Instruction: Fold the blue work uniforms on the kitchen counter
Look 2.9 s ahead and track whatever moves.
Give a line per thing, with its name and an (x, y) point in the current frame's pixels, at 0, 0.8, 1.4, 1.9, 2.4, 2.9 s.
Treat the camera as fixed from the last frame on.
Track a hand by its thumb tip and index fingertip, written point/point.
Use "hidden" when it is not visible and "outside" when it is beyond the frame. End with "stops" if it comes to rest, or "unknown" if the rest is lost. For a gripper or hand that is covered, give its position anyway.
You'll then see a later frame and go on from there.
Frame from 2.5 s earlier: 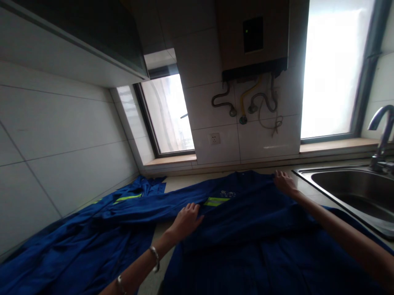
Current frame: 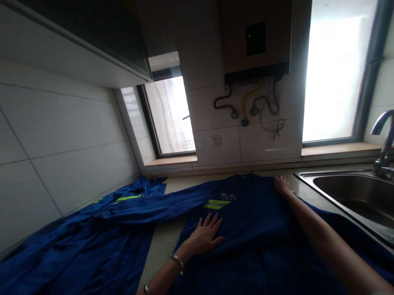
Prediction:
blue work jacket: (252, 234) (255, 245) (261, 257) (263, 258) (263, 257) (265, 263)
left hand: (223, 239)/(223, 219) (196, 218)/(189, 217) (189, 233)/(184, 234) (191, 230)/(183, 238) (192, 225)/(188, 231) (209, 229)/(211, 216)

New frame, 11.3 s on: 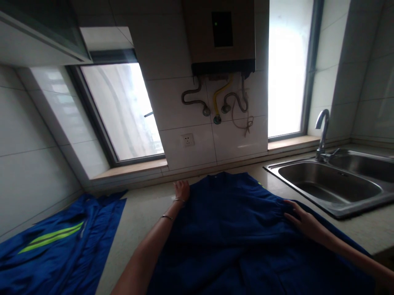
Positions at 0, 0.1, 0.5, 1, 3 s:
blue work jacket: (237, 234) (236, 235) (239, 241) (235, 246) (235, 254)
left hand: (188, 187)/(187, 183) (193, 190)/(189, 186) (194, 238)/(199, 219) (192, 258)/(203, 240) (188, 214)/(189, 212)
right hand: (287, 213)/(284, 201) (289, 218)/(288, 201) (297, 233)/(286, 223) (301, 237)/(288, 223) (245, 236)/(238, 216)

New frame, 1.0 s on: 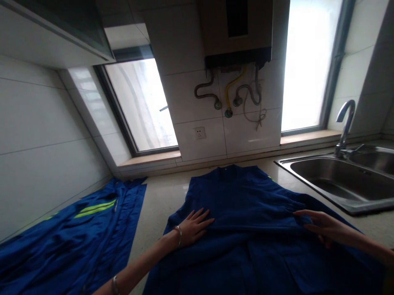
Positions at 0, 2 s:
left hand: (205, 234)/(214, 220) (201, 198)/(202, 197)
right hand: (307, 226)/(295, 213) (252, 219)/(247, 202)

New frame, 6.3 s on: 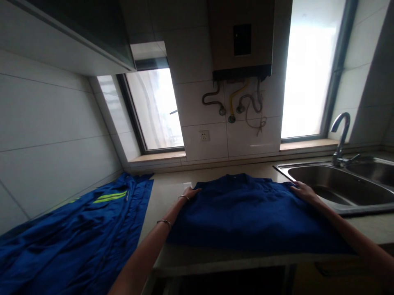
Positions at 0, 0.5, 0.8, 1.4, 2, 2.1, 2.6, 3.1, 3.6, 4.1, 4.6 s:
blue work jacket: (246, 213) (239, 226) (239, 228) (235, 218) (231, 215) (231, 214) (232, 215) (232, 215) (232, 215) (238, 213) (280, 201)
right hand: (290, 187)/(291, 185) (285, 192)/(290, 195) (287, 182)/(288, 185) (275, 179)/(277, 180) (271, 177)/(271, 178) (271, 179)/(272, 180) (229, 192)/(225, 181) (245, 193)/(240, 187) (263, 188)/(260, 183) (235, 250)/(218, 227) (235, 209)/(234, 197)

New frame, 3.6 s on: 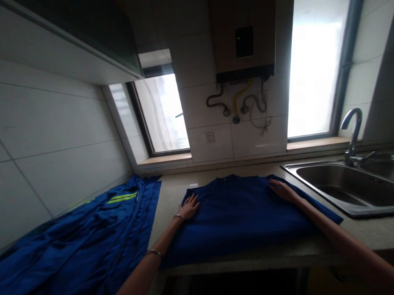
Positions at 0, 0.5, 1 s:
blue work jacket: (240, 215) (245, 213) (289, 201)
left hand: (200, 203)/(198, 196) (189, 194)/(192, 195) (170, 200)/(174, 201)
right hand: (270, 188)/(267, 182) (243, 248)/(226, 226) (242, 209)/(241, 196)

